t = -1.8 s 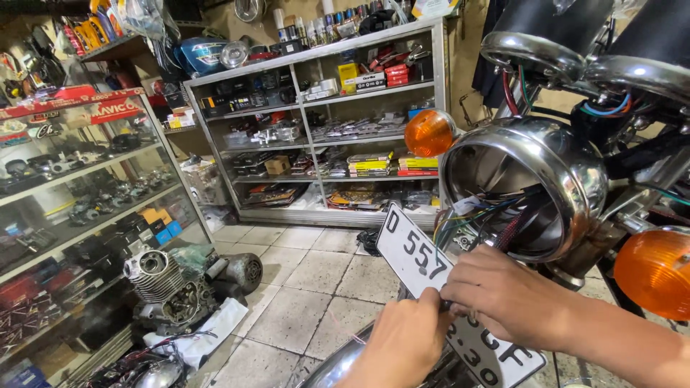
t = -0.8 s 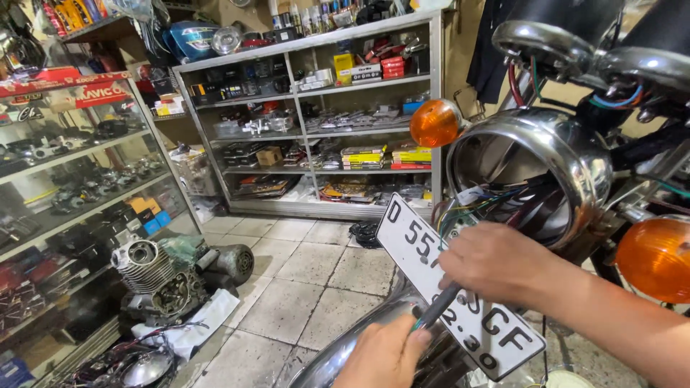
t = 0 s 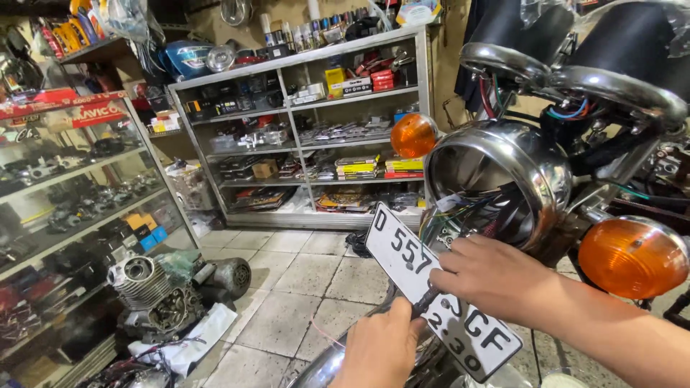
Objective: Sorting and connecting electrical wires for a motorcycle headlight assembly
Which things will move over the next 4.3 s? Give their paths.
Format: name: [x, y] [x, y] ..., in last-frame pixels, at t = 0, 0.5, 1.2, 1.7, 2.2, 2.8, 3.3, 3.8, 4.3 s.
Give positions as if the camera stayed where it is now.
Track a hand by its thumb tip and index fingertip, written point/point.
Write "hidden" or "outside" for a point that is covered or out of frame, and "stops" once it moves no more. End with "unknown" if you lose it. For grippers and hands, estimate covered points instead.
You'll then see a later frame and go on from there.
black-sleeved bundle of multicolored wires: [426, 300] [430, 296] [433, 292] [440, 295] [424, 314] [426, 312] [427, 319] [433, 319] [435, 334]
left hand: [418, 323]/[398, 322] [422, 302]/[414, 330] [431, 307]/[413, 304] [437, 305]/[421, 305] [418, 333]/[403, 335] [416, 335]/[399, 345] [423, 339]/[408, 349] [427, 339]/[421, 357] [424, 359]/[439, 373]
right hand: [463, 275]/[450, 281] [470, 271]/[446, 276] [463, 276]/[455, 282] [459, 281]/[459, 291] [434, 309]/[439, 296] [450, 282]/[448, 291] [442, 301]/[436, 303] [446, 294]/[443, 297] [456, 314]/[429, 318]

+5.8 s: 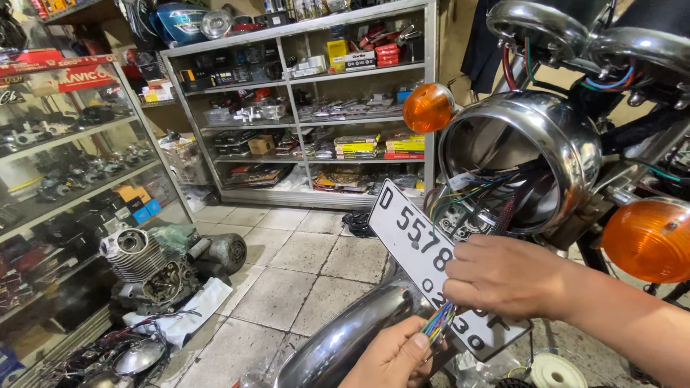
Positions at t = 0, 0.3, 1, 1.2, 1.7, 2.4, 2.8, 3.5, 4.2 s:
black-sleeved bundle of multicolored wires: [446, 309] [446, 305] [450, 297] [451, 294] [466, 305] [473, 309] [468, 307] [469, 307] [492, 322]
left hand: [427, 333]/[439, 347] [425, 334]/[438, 346] [422, 331]/[438, 344] [421, 332]/[436, 343] [452, 371]/[452, 381] [406, 308]/[408, 309] [354, 270]/[355, 264] [450, 344]/[454, 333] [466, 338]/[472, 334]
right hand: [453, 283]/[471, 291] [451, 277]/[468, 281] [463, 262]/[469, 268] [458, 265]/[469, 261] [453, 345]/[460, 310] [480, 351]/[477, 324] [483, 350]/[474, 343] [464, 338]/[463, 315] unknown

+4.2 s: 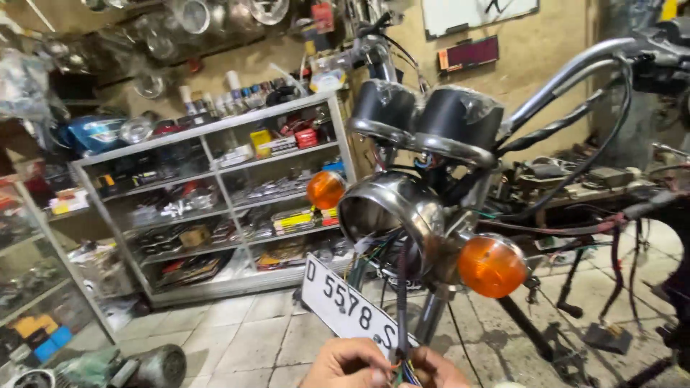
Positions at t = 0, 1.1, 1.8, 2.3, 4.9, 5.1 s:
black-sleeved bundle of multicolored wires: [403, 350] [409, 337] [408, 334] [404, 336] [425, 331] [414, 325]
left hand: [384, 372]/[390, 367] [403, 347]/[402, 339] [402, 339]/[403, 339] [405, 344]/[404, 347] [427, 354]/[427, 333] [412, 332]/[418, 329]

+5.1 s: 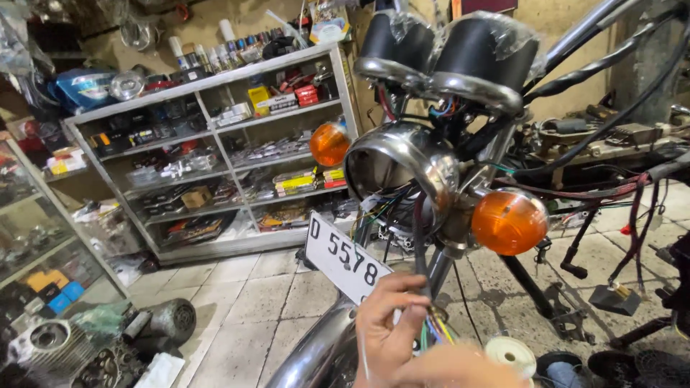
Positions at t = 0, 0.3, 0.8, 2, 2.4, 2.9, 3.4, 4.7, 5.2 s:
black-sleeved bundle of multicolored wires: [425, 299] [407, 299] [410, 299] [410, 306] [410, 308] [411, 306] [410, 305] [402, 302] [402, 303]
left hand: [422, 306]/[428, 302] [399, 291]/[394, 299] [404, 296]/[403, 302] [404, 300]/[412, 301] [400, 301]/[407, 303] [401, 301]/[405, 302] [398, 298]/[404, 303] [391, 296]/[391, 302] [390, 296]/[391, 303]
right hand: outside/[443, 374] [448, 336]/[438, 320] [447, 336]/[447, 334] [453, 334]/[443, 312] [453, 355]/[439, 340] [457, 352]/[440, 341] [456, 353]/[437, 339] [451, 365]/[434, 345] [454, 361]/[436, 362]

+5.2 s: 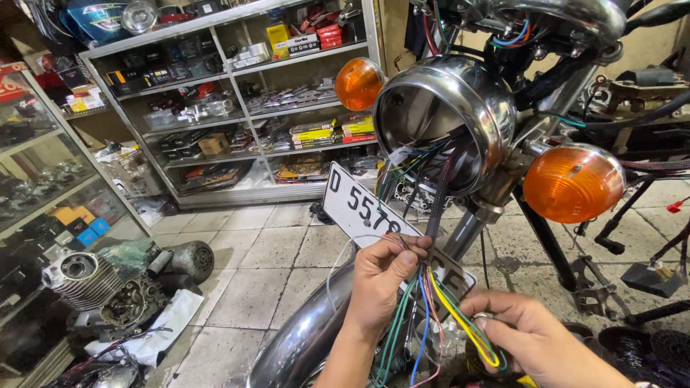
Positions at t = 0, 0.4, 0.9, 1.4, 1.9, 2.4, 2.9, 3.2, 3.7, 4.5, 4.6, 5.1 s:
black-sleeved bundle of multicolored wires: [426, 262] [428, 262] [431, 264] [441, 269] [443, 267] [443, 266] [449, 266] [445, 267] stops
left hand: [415, 253]/[415, 260] [418, 253]/[419, 257] [422, 256]/[422, 263] [431, 262]/[434, 272] [439, 263]/[446, 263] [439, 264]/[445, 263] [444, 262]/[449, 261] [441, 260]/[448, 262] stops
right hand: [474, 322]/[455, 321] [475, 334]/[459, 316] [472, 330]/[457, 318] [445, 306]/[446, 265] [446, 307]/[443, 269] [448, 321]/[451, 265] [462, 310]/[461, 278] [459, 312]/[458, 285] [467, 302]/[456, 288] [465, 304]/[456, 289] [465, 305]/[456, 289] [465, 312]/[457, 286]

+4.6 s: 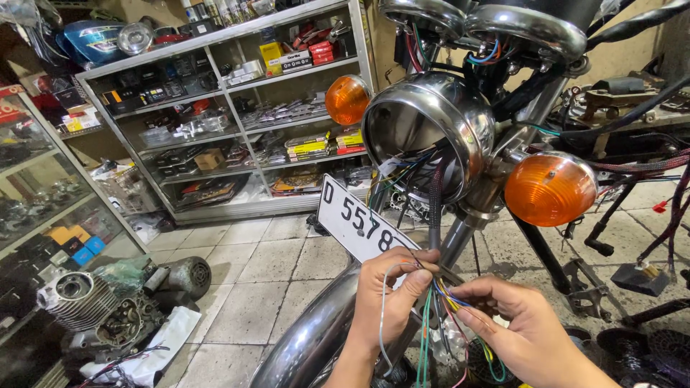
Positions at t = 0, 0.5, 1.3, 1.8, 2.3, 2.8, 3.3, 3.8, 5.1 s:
black-sleeved bundle of multicolored wires: [434, 276] [434, 276] [429, 274] [430, 274] [429, 275] [425, 276] [425, 274] [425, 274] [419, 273]
left hand: [430, 269]/[438, 270] [430, 270]/[437, 269] [428, 269]/[436, 270] [428, 272]/[436, 272] [427, 272]/[434, 273] [420, 270]/[426, 275] [418, 270]/[417, 279] [420, 271]/[414, 275] [412, 268]/[406, 272]
right hand: [460, 314]/[451, 298] [460, 321]/[451, 296] [445, 337]/[462, 319] [453, 337]/[461, 326] [454, 333]/[458, 324] [473, 336]/[463, 319] [478, 330]/[468, 321] [483, 329]/[471, 321] [587, 360]/[580, 362]

